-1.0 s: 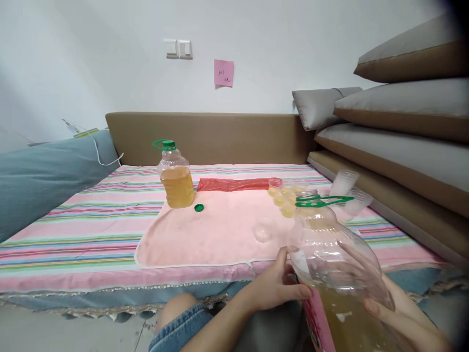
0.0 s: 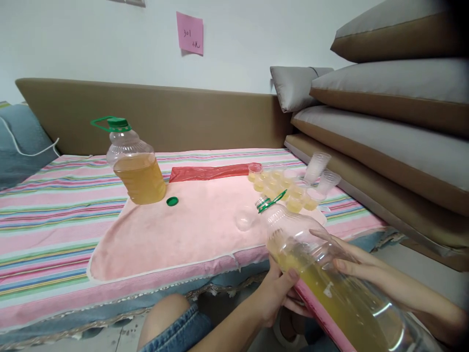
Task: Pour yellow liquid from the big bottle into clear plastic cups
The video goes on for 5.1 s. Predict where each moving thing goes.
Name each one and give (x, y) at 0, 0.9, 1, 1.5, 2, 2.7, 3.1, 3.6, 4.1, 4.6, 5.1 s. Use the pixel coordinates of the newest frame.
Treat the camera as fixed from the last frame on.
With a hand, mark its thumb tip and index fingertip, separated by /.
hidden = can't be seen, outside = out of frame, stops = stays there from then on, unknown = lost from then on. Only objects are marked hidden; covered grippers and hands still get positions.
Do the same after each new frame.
large uncapped plastic bottle with green handle: (330, 284) (337, 281) (336, 280) (335, 279) (333, 275) (330, 274) (329, 272) (327, 271) stops
left hand: (297, 269)/(300, 253) (289, 258)/(312, 262) (288, 258)/(312, 260) (283, 257)/(312, 259) (280, 255)/(317, 262) (277, 255)/(316, 259) stops
right hand: (326, 256)/(309, 230) (321, 244)/(304, 228) (321, 243)/(304, 227) (317, 240)/(302, 230) (311, 237)/(297, 232) (311, 239)/(295, 234) (308, 237)/(294, 234) (306, 237)/(292, 233) (307, 236)/(294, 235) stops

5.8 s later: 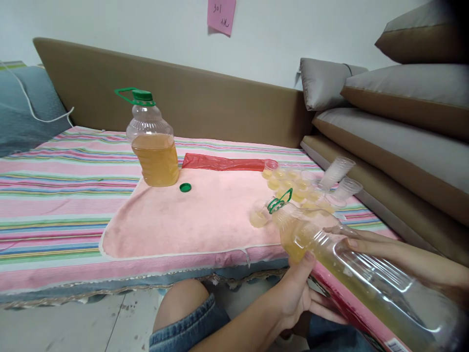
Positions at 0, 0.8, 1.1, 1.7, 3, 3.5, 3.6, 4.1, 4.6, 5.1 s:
large uncapped plastic bottle with green handle: (359, 279) (360, 277) (360, 277) (344, 271) (165, 178) (144, 179) (144, 179) (142, 178) (143, 169) (143, 169)
left hand: (305, 251)/(338, 265) (307, 253)/(326, 252) (305, 250)/(335, 258) (301, 242)/(294, 231) (95, 242)/(124, 223) (107, 241)/(128, 225) (115, 239)/(132, 224) (133, 231)/(145, 219) (170, 212)/(187, 207) (248, 217)/(238, 204)
right hand: (340, 242)/(323, 243) (340, 240)/(320, 235) (341, 239)/(322, 234) (332, 237)/(312, 213) (154, 199)/(189, 155) (137, 196)/(169, 160) (136, 196)/(168, 159) (139, 194)/(166, 155) (260, 178)/(270, 148) (279, 216)/(273, 211)

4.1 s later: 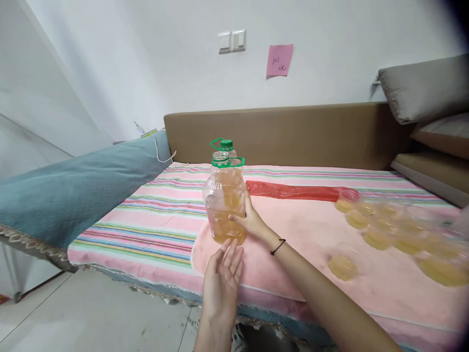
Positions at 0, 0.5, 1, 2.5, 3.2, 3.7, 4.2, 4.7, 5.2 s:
clear plastic cup: (346, 263) (346, 263) (346, 263) (414, 250) (409, 247) (406, 247) stops
left hand: (223, 249)/(228, 239) (251, 238)/(265, 235) (334, 258)/(315, 238) (436, 263)/(408, 239) (434, 260)/(401, 235) (422, 262)/(396, 235) (391, 243)/(390, 248) (362, 230)/(360, 239) (363, 227)/(358, 239)
right hand: (227, 217)/(243, 183) (363, 219)/(369, 181) (386, 267)/(372, 257) (452, 269)/(441, 259) (446, 268)/(434, 256) (451, 270)/(439, 261) outside outside outside

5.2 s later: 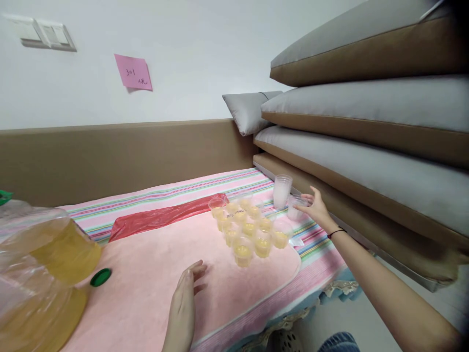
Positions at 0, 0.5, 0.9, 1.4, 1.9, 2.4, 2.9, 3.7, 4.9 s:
large uncapped plastic bottle with green handle: (29, 303) (29, 303) (29, 303) (29, 303) (29, 303) (29, 303) (29, 303) (10, 318) outside
clear plastic cup: (298, 204) (304, 193) (280, 197) (199, 293) (192, 296) (190, 302) (188, 303) (185, 306) (185, 306)
left hand: (189, 269)/(205, 270) (190, 269)/(203, 265) (176, 274)/(191, 268) (149, 296)/(173, 288) (142, 314)/(166, 303) (126, 319)/(151, 307) outside outside outside
right hand: (292, 204)/(309, 185) (297, 196)/(317, 173) (277, 206)/(295, 164) (196, 302)/(213, 242) (186, 309)/(202, 253) (185, 313)/(202, 255) outside/(106, 302) outside/(44, 271) outside/(241, 301)

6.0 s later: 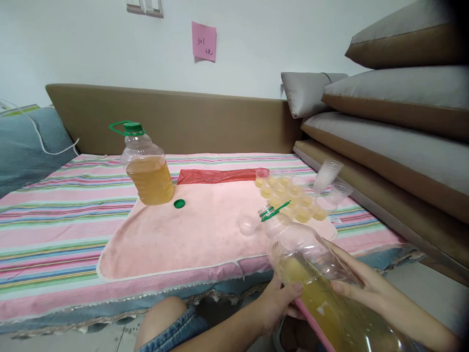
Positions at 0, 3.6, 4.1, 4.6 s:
large uncapped plastic bottle with green handle: (322, 288) (333, 278) stops
left hand: (302, 288)/(305, 265) (290, 263)/(324, 266) stops
right hand: (327, 276)/(317, 237) (311, 250)/(299, 228) (312, 250)/(301, 227) (313, 251)/(304, 227)

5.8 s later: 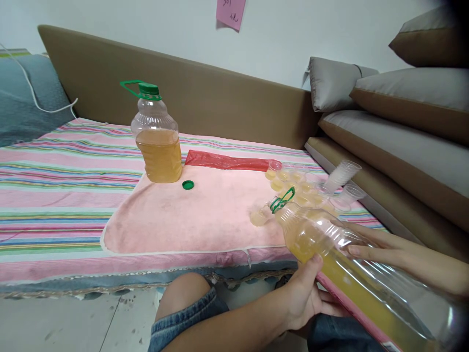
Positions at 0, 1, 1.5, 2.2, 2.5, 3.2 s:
large uncapped plastic bottle with green handle: (364, 273) (364, 272) (363, 272) (357, 266) (333, 263) (227, 188)
left hand: (317, 257)/(341, 262) (315, 257)/(343, 262) (315, 255)/(340, 259) (314, 245)/(322, 244) (309, 248)/(299, 222) (161, 196)/(185, 181)
right hand: (343, 245)/(327, 221) (343, 244)/(323, 220) (341, 244)/(323, 219) (342, 238)/(324, 210) (336, 247)/(326, 200) (232, 216)/(255, 159)

